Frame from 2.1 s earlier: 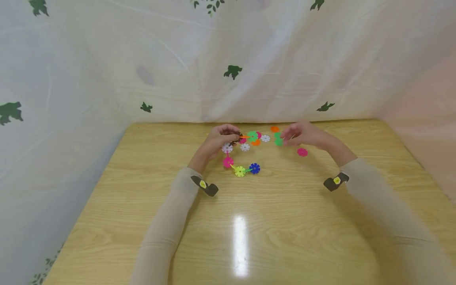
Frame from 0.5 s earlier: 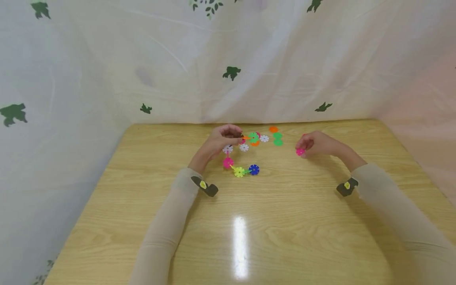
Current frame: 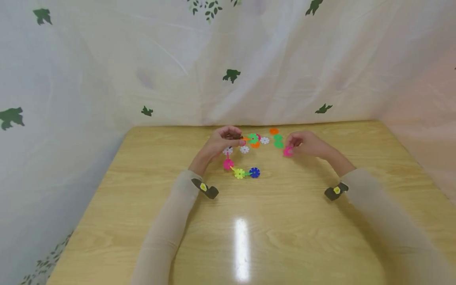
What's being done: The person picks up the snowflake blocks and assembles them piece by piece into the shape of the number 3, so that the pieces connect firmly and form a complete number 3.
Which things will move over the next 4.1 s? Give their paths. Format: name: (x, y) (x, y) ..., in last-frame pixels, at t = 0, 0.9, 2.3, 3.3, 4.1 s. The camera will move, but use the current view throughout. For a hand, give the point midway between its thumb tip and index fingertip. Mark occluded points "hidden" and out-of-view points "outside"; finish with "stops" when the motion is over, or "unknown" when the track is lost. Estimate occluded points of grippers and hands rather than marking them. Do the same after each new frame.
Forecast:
pink snowflake block: (288, 152) (263, 137) stops
right hand: (287, 150) (265, 137) stops

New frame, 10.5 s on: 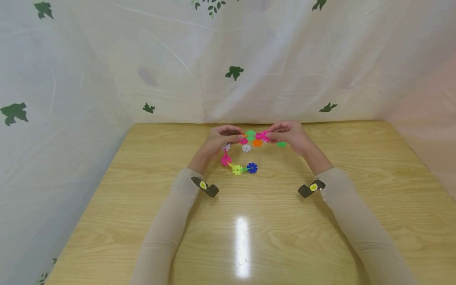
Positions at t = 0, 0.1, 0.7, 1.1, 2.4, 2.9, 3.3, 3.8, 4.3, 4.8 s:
multicolored snowflake block chain: (227, 147) (227, 147) (225, 145) (224, 145) (220, 141) (230, 136) (228, 130) (224, 126) stops
green snowflake block: (250, 136) (250, 136) (249, 138) (250, 139) (246, 145) (248, 150) (245, 148) (239, 146) stops
pink snowflake block: (257, 136) (257, 136) (256, 140) (256, 142) (251, 150) (251, 156) (246, 156) (241, 153) stops
pink snowflake block: (265, 136) (264, 136) (263, 143) (263, 144) (257, 155) (253, 163) (247, 163) (242, 160) stops
left hand: (243, 135) (242, 134) (241, 133) (240, 132) (244, 148) (245, 150) (242, 148) (237, 145) stops
right hand: (268, 134) (268, 134) (265, 141) (265, 144) (258, 153) (257, 162) (253, 161) (253, 150) (248, 150) (247, 150)

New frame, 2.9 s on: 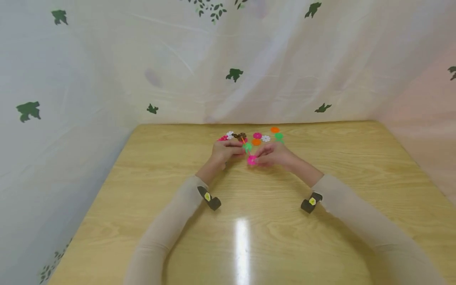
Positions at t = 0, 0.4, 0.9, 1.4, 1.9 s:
multicolored snowflake block chain: (230, 135) (228, 129) (225, 126) stops
green snowflake block: (247, 147) (245, 146) (239, 144) stops
pink snowflake block: (250, 154) (246, 153) (241, 151) stops
pink snowflake block: (252, 160) (246, 160) (241, 157) stops
left hand: (245, 148) (242, 146) (237, 143) stops
right hand: (256, 159) (253, 158) (252, 148) (247, 148) (247, 148)

